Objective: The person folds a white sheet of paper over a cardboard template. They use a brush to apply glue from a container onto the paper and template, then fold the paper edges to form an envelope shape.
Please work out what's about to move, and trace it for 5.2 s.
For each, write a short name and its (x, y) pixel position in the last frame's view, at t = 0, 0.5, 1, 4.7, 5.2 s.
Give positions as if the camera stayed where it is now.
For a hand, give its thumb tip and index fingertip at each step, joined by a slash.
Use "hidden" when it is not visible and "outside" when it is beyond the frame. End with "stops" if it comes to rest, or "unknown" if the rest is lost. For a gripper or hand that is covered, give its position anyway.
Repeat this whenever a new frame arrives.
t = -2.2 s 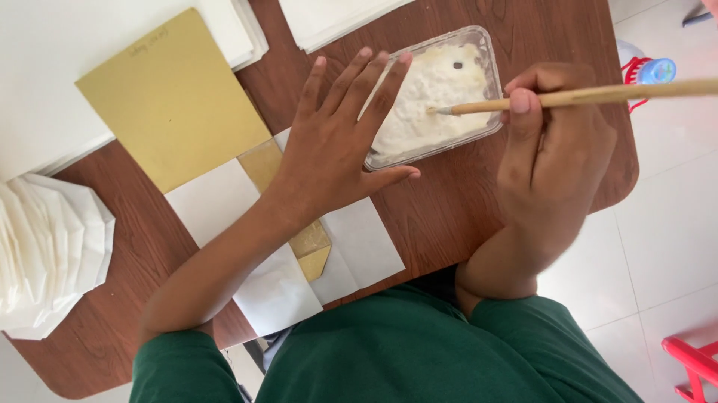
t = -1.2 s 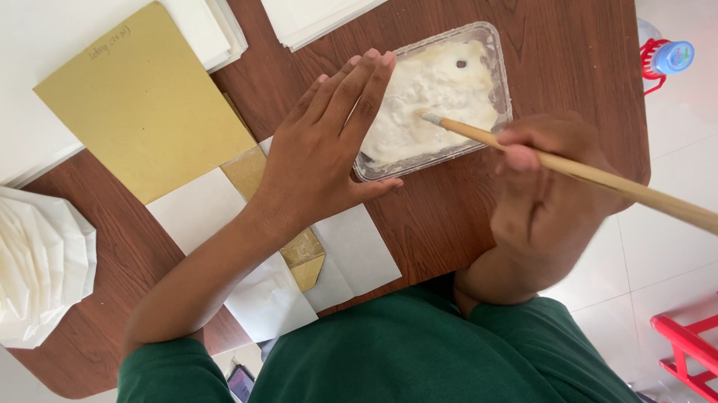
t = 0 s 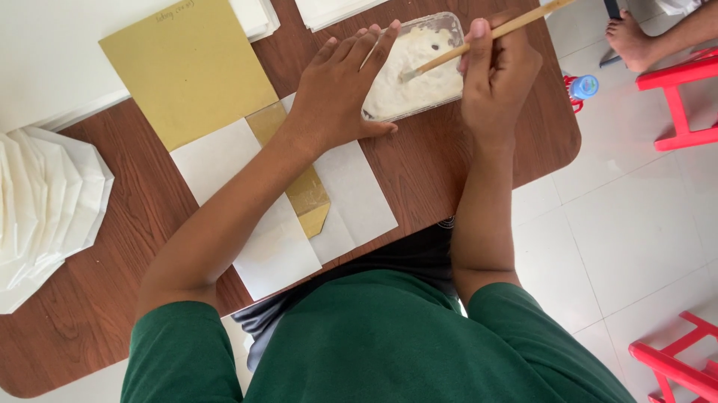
wooden glue brush: (489, 36) (483, 40) (526, 47) (407, 253) (409, 249)
right hand: (481, 22)/(472, 41) (494, 17)/(481, 34) (496, 20)/(481, 39) (315, 276)/(334, 267) (323, 269)/(342, 266)

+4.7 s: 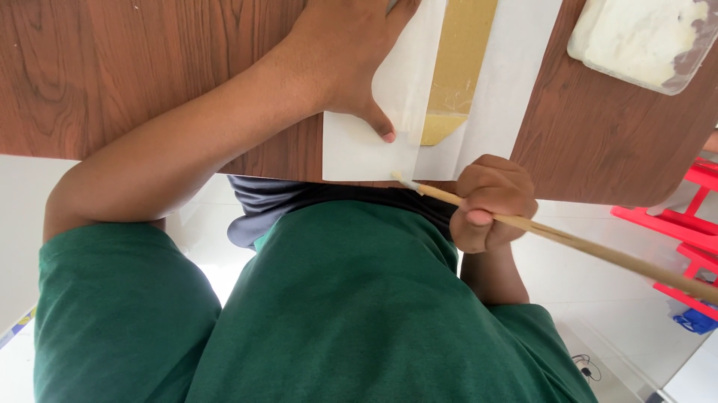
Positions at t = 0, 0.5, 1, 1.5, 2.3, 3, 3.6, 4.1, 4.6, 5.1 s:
wooden glue brush: (527, 225) (527, 221) (526, 202) (533, 205) (614, 147) (690, 104) (660, 60) stops
right hand: (480, 212)/(467, 204) (487, 208)/(472, 206) (504, 199)/(489, 195) (511, 197)/(497, 191) (639, 153)/(608, 146) outside/(716, 70) (691, 70)/(654, 105) (552, 80)/(576, 60) (520, 80)/(552, 61) (486, 47)/(485, 56)

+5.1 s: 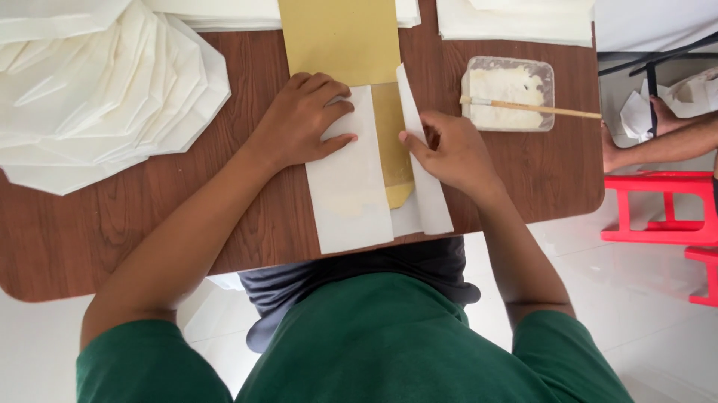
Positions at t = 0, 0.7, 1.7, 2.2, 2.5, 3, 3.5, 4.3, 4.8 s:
white paper sheet: (368, 166) (368, 157) (371, 149) stops
left hand: (352, 134)/(347, 110) (359, 116)/(356, 99) (357, 107)/(348, 86) (359, 104)/(345, 84) (359, 103)/(345, 85) (361, 102)/(346, 84) (362, 102)/(348, 82) (368, 176)/(356, 81) (368, 176)/(356, 83)
right hand: (407, 134)/(410, 138) (391, 118)/(402, 132) (423, 110)/(444, 131) (384, 118)/(399, 134) (382, 120)/(396, 134) (378, 120)/(398, 132) (376, 121)/(395, 132) (400, 210)/(419, 188) (402, 208)/(425, 206)

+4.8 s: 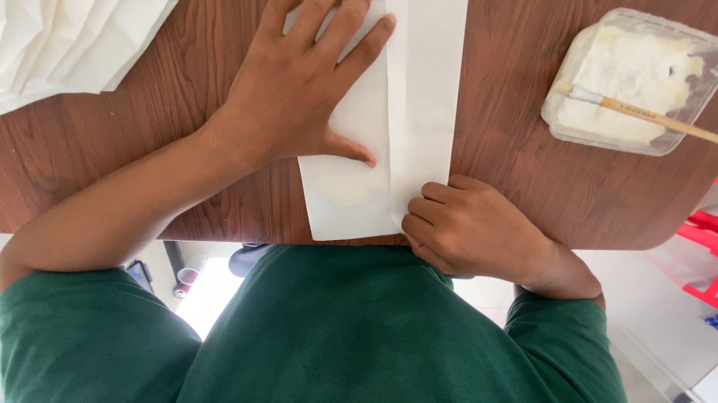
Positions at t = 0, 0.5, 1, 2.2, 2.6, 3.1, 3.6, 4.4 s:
white paper sheet: (381, 118) (381, 121) (379, 121) (373, 128) (360, 153) (357, 139) (358, 131) (360, 127)
left hand: (371, 164)/(385, 16) (373, 163)/(389, 11) (390, 149)/(378, 18) unknown
right hand: (399, 229)/(430, 234) (399, 231)/(423, 232) (407, 199)/(407, 205) (381, 282)/(377, 227) (403, 269)/(401, 246) (353, 191)/(381, 131) (364, 259)/(373, 223) (432, 172)/(442, 198)

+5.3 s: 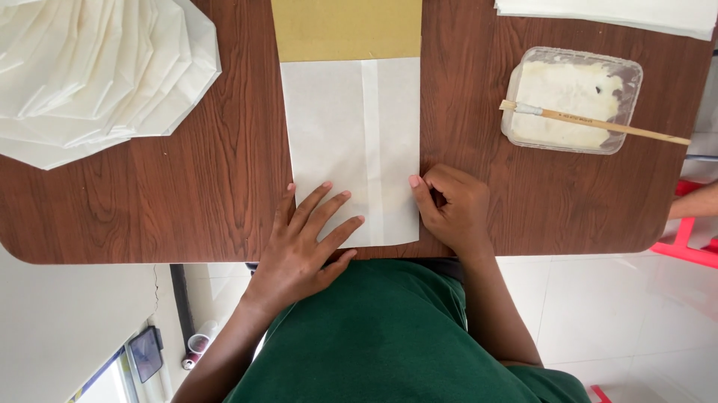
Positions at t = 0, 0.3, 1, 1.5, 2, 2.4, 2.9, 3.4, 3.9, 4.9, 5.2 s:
white paper sheet: (352, 153) (343, 150) (348, 159) (350, 156) (352, 135) stops
left hand: (351, 242)/(364, 220) (336, 230)/(355, 222) (312, 215)/(338, 177) (343, 189)/(344, 186) (354, 146)/(352, 151) (353, 130)/(348, 130) (352, 129)/(348, 129) (358, 129)/(360, 128) (357, 127)/(354, 126) (368, 127)/(359, 134) (370, 123)/(349, 129)
right hand: (416, 172)/(430, 202) (415, 174)/(429, 204) (394, 201)/(398, 196) (387, 193)/(396, 189) (370, 148)/(380, 159) (371, 132)/(376, 141) (371, 133)/(381, 146) (374, 134)/(388, 152) (379, 134)/(397, 156) (386, 140)/(398, 154) (387, 141)/(398, 151)

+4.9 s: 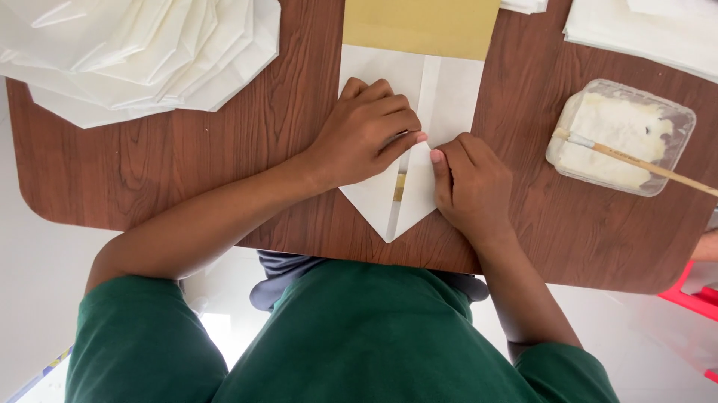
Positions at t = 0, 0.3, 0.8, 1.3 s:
left hand: (422, 132)/(411, 138) (427, 129)/(401, 131) (396, 143)/(376, 143) (415, 158)/(403, 137)
right hand: (436, 148)/(442, 164) (437, 149)/(443, 160) (435, 165)/(435, 163) (435, 157)/(446, 167)

